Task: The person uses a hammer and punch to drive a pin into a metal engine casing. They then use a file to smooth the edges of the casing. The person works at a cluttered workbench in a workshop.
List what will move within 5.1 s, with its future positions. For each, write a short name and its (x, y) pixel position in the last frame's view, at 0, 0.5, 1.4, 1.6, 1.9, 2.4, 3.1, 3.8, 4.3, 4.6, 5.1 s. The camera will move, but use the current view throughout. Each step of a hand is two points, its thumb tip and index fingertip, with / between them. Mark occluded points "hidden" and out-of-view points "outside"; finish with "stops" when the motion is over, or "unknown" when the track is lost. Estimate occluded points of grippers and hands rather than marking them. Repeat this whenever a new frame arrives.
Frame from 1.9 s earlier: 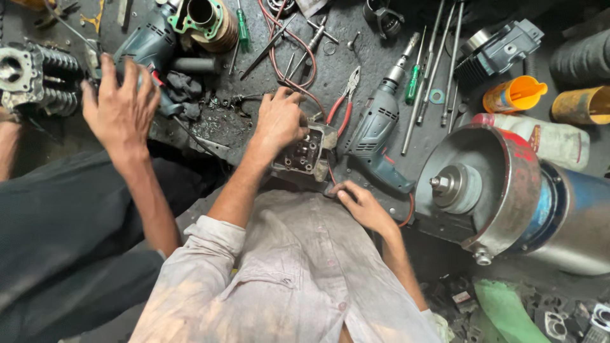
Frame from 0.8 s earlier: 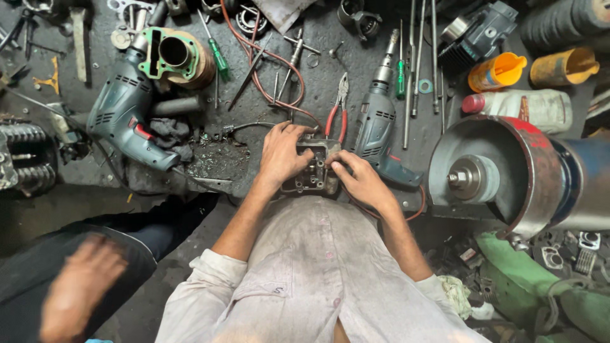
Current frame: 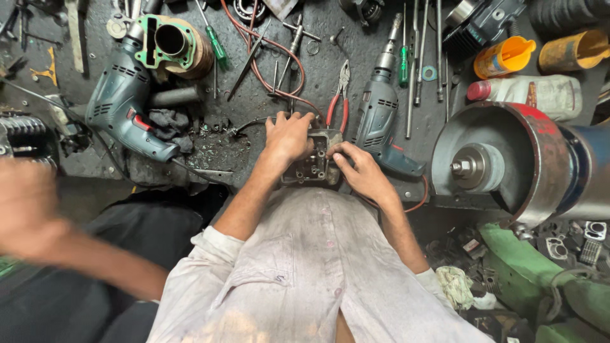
long-handled hammer with blue-marked head: (162, 98) (162, 98) (162, 98) (162, 98) (162, 98) (162, 98) (162, 98) (162, 98) (162, 98) (114, 106) outside
thick splined steel punch: hidden hidden hidden hidden hidden hidden hidden (196, 91) (192, 103) (189, 96) (197, 153)
left hand: (308, 145)/(312, 120) (323, 133)/(319, 121) (343, 135)/(333, 115) (351, 136)/(338, 114) (360, 128)/(363, 99) outside outside (204, 83)/(214, 99) (172, 67)/(186, 78) (149, 76)/(159, 78) (157, 138)/(154, 124)
right hand: (335, 156)/(332, 153) (337, 149)/(333, 145) (354, 133)/(349, 130) (355, 133)/(351, 129) (356, 132)/(352, 129) (370, 132)/(364, 129) (364, 147)/(361, 145) (342, 123)/(336, 121) (324, 134)/(317, 132) (337, 131)/(330, 129) (320, 132)/(312, 131)

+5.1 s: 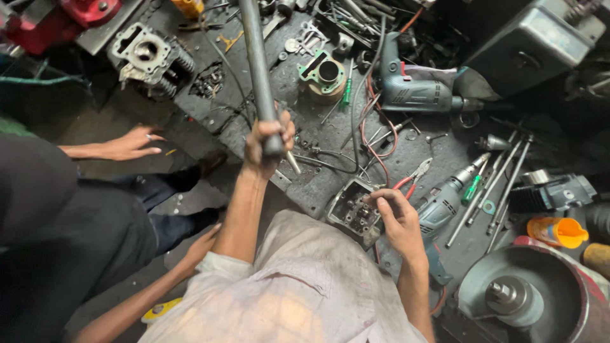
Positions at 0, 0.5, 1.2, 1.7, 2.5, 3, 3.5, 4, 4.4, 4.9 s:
long-handled hammer with blue-marked head: (259, 67) (440, 157) (467, 141) (482, 196) (441, 304) (450, 286) (445, 253) (445, 254) (448, 256) (466, 255)
thick splined steel punch: (288, 155) (355, 193) (324, 168) (329, 156) (391, 187) (389, 187) (389, 187) (387, 187) (382, 176) (386, 182)
left hand: (273, 127)/(275, 118) (362, 228)/(369, 196) (343, 175)/(327, 179) (331, 135)/(333, 136) (404, 199)/(383, 203) (403, 198)/(383, 203) (397, 199)/(381, 202) (400, 201)/(393, 202) (393, 189)/(391, 198) (398, 194)/(384, 200)
right hand: (380, 200)/(373, 196) (422, 181)/(396, 158) (438, 130)/(442, 136) (450, 203)/(445, 205) (402, 283)/(411, 283) (413, 282)/(423, 268) (434, 242)/(427, 217) (431, 214)/(418, 196) (438, 222)/(423, 203) (457, 228)/(439, 199)

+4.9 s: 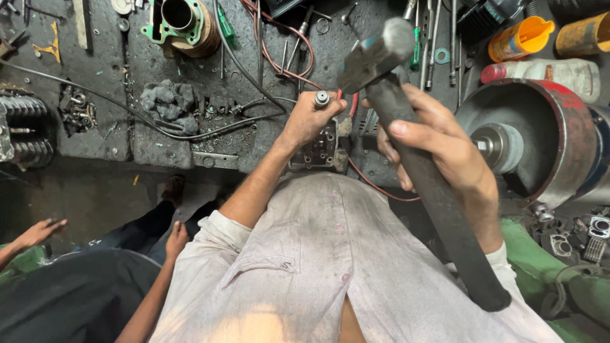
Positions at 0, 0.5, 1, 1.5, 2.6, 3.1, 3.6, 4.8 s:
long-handled hammer with blue-marked head: (415, 152) (392, 162) (404, 161) (398, 161) (416, 117) stops
thick splined steel punch: (322, 100) (326, 109) (329, 108) (330, 107) (291, 34) stops
left hand: (344, 102)/(334, 116) (349, 112)/(343, 116) (348, 112)/(339, 120) (349, 112)/(349, 113) (312, 92)/(305, 73) (298, 130)/(290, 123) (289, 154)/(271, 135) (278, 168)/(275, 155)
right hand: (397, 125)/(371, 97) (364, 139)/(350, 111) (384, 137)/(365, 102) (375, 129)/(362, 114) (349, 129)/(354, 113) (334, 128)/(346, 113) (342, 152)/(348, 138) (346, 166)/(347, 154)

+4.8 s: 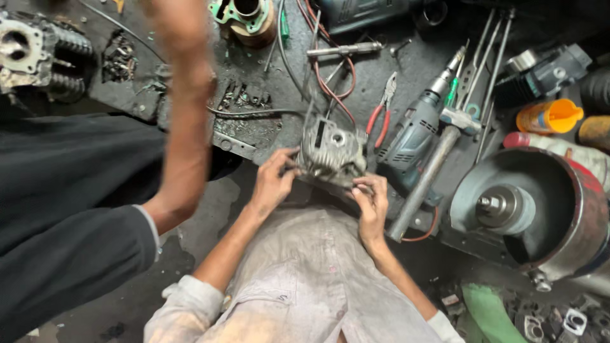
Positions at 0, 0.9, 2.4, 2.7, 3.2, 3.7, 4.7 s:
finned metal engine casing (cylinder head): (331, 152) (328, 161) (339, 162) stops
left hand: (294, 169)/(296, 157) (300, 172)/(295, 155) (301, 144)/(275, 132) (307, 134)/(286, 127) (307, 135)/(291, 128) (280, 82)/(264, 81) outside
right hand: (359, 186)/(363, 175) (343, 179)/(346, 172) (361, 155)/(367, 156) (331, 169)/(337, 165) (327, 173)/(338, 164) (325, 171)/(336, 157) (333, 166)/(340, 157)

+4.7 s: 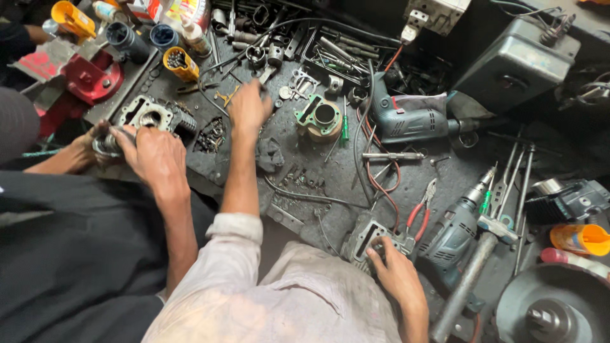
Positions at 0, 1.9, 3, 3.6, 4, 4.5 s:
long-handled hammer with blue-marked head: (474, 270) (474, 270) (470, 273) (469, 277) (463, 267) (466, 259)
tapered steel punch with knurled grip: hidden (310, 99) (392, 252) (391, 260) (407, 229) (456, 167)
left hand: (266, 96)/(259, 88) (283, 83)/(283, 66) (377, 262)/(387, 249) (384, 274)/(380, 257) (395, 235)/(404, 226) (432, 194)/(451, 181)
right hand: (369, 251)/(376, 244) (432, 268)/(432, 263) (455, 276)/(482, 275) (458, 268)/(484, 271) (456, 257)/(478, 260) (461, 248)/(484, 251)

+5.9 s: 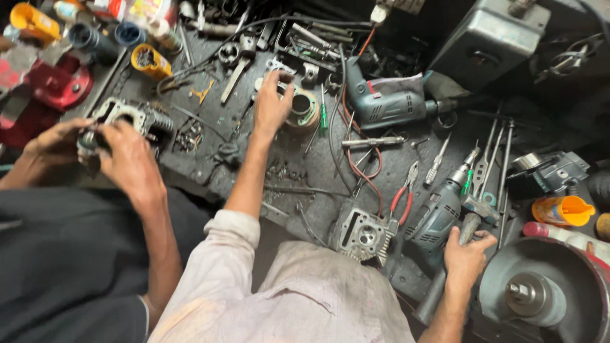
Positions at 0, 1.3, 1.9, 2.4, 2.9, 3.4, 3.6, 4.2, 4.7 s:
long-handled hammer with blue-marked head: (459, 248) (464, 259) (458, 252) (455, 246) (455, 250) (458, 260) (457, 260) (479, 263) (453, 292)
slim steel punch: hidden hidden hidden hidden hidden (377, 237) (376, 237) (388, 243) (383, 236)
left hand: (291, 83)/(289, 73) (315, 65)/(325, 51) (310, 56)/(306, 39) (272, 56)/(267, 47) unknown
right hand: (455, 229)/(483, 234) (461, 239)/(485, 248) (456, 231)/(478, 239) (453, 228)/(476, 236) (452, 234)/(474, 241) (452, 242)/(474, 249) (451, 243)/(474, 245) (488, 250)/(485, 237) (438, 274)/(426, 252)

